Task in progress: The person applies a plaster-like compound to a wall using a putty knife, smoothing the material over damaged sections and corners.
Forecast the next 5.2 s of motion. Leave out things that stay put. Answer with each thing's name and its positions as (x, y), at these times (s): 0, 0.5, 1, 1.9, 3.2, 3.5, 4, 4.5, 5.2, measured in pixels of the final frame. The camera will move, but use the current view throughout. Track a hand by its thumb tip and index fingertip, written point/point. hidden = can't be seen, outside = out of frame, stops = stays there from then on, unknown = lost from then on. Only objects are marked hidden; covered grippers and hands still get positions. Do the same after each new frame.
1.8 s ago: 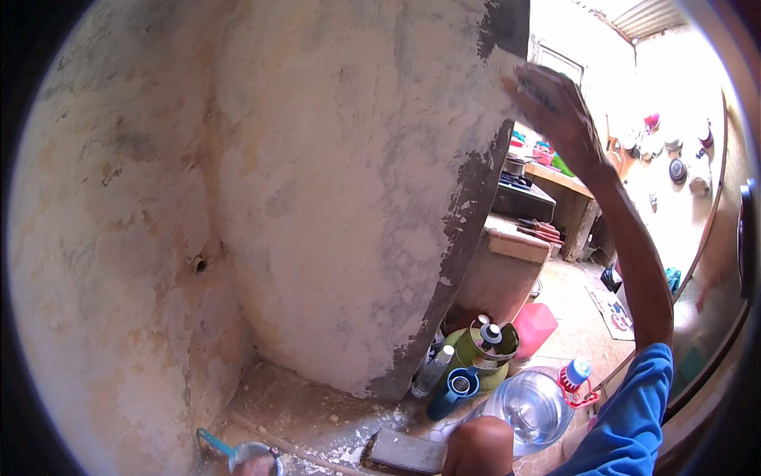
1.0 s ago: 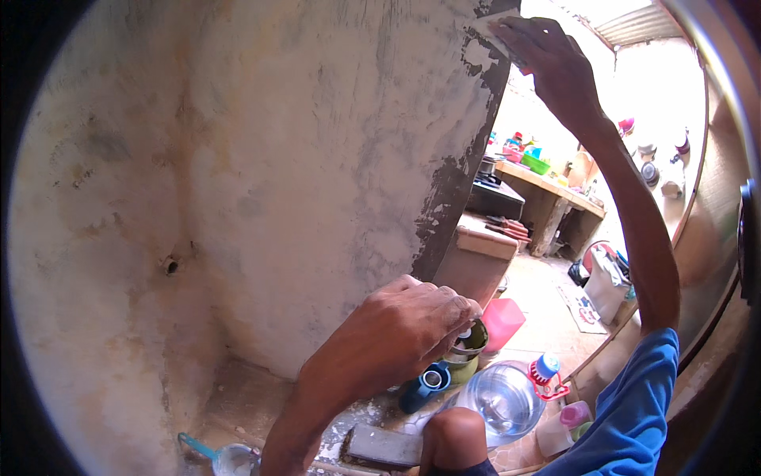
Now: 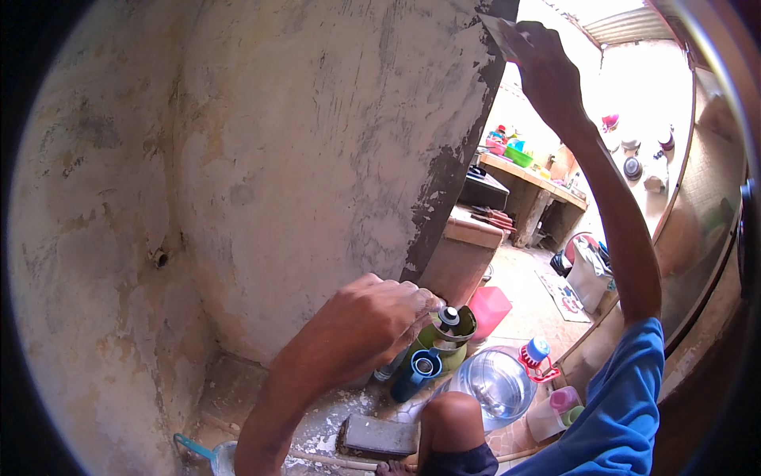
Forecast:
wide metal scraper with orange grip: (498, 35) (493, 43) (505, 35) (501, 38) (350, 348) (365, 344) (391, 351) (381, 382) (376, 386)
left hand: (425, 323)/(427, 310) (416, 322)/(418, 306) (431, 323)/(431, 308) (409, 322)/(409, 306) (476, 394)/(466, 386) (481, 384)/(480, 376) (463, 462)/(457, 451) (381, 472)/(373, 466) (193, 283)/(179, 251)
right hand: (518, 63)/(499, 29) (518, 90)/(486, 62) (527, 68)/(511, 36) (523, 64)/(502, 40) (372, 350)/(363, 330) (381, 355)/(375, 334) (406, 365)/(402, 342) (401, 385)/(405, 364) (396, 386)/(393, 368)

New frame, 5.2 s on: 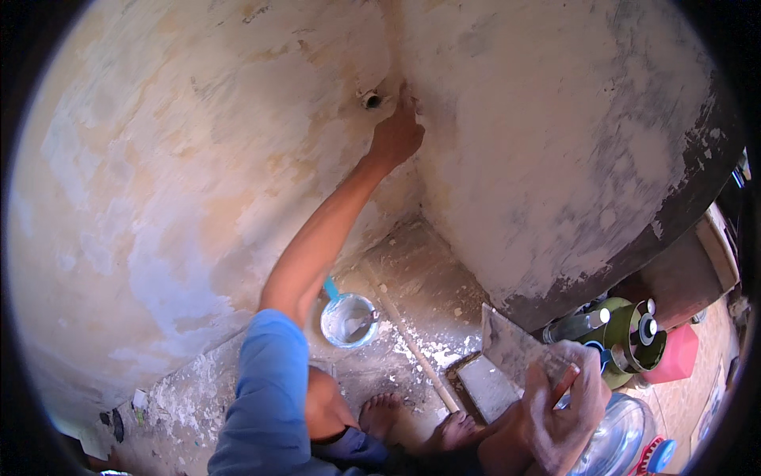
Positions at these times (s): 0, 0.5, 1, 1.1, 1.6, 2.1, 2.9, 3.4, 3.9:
wide metal scraper with orange grip: (523, 352) (520, 361) (523, 313) (495, 293) (375, 277) (305, 318) (318, 322) (316, 321) (332, 333)
narrow putty knife with handle: (364, 321) (364, 321) (364, 321) (364, 321) (364, 321) (372, 323) (392, 313) (383, 311) (377, 324)
left hand: (418, 134)/(413, 99) (428, 132)/(427, 105) (425, 142)/(425, 124) (426, 196)/(428, 178) (373, 297)/(394, 290) (308, 330)/(314, 322) (315, 327)/(316, 317) (313, 325)/(316, 314) (332, 340)/(334, 328)
right hand: (541, 372)/(559, 348) (541, 376)/(548, 350) (532, 335)/(552, 316) (512, 307)/(531, 295) (393, 276)/(401, 287) (381, 328)/(383, 311) (419, 320)/(409, 333) (400, 333)/(404, 331) (395, 339)/(397, 327)

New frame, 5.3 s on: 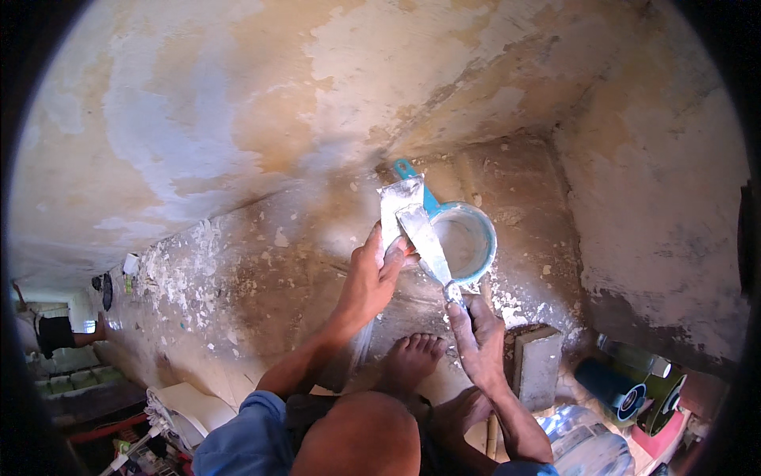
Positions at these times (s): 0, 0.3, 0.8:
narrow putty knife with handle: (433, 257) (441, 251) (454, 249)
left hand: (403, 244)/(400, 223) (412, 259)/(411, 230) (417, 247)/(413, 223)
right hand: (455, 307)/(460, 314) (459, 306)/(462, 310) (470, 302)/(473, 304)

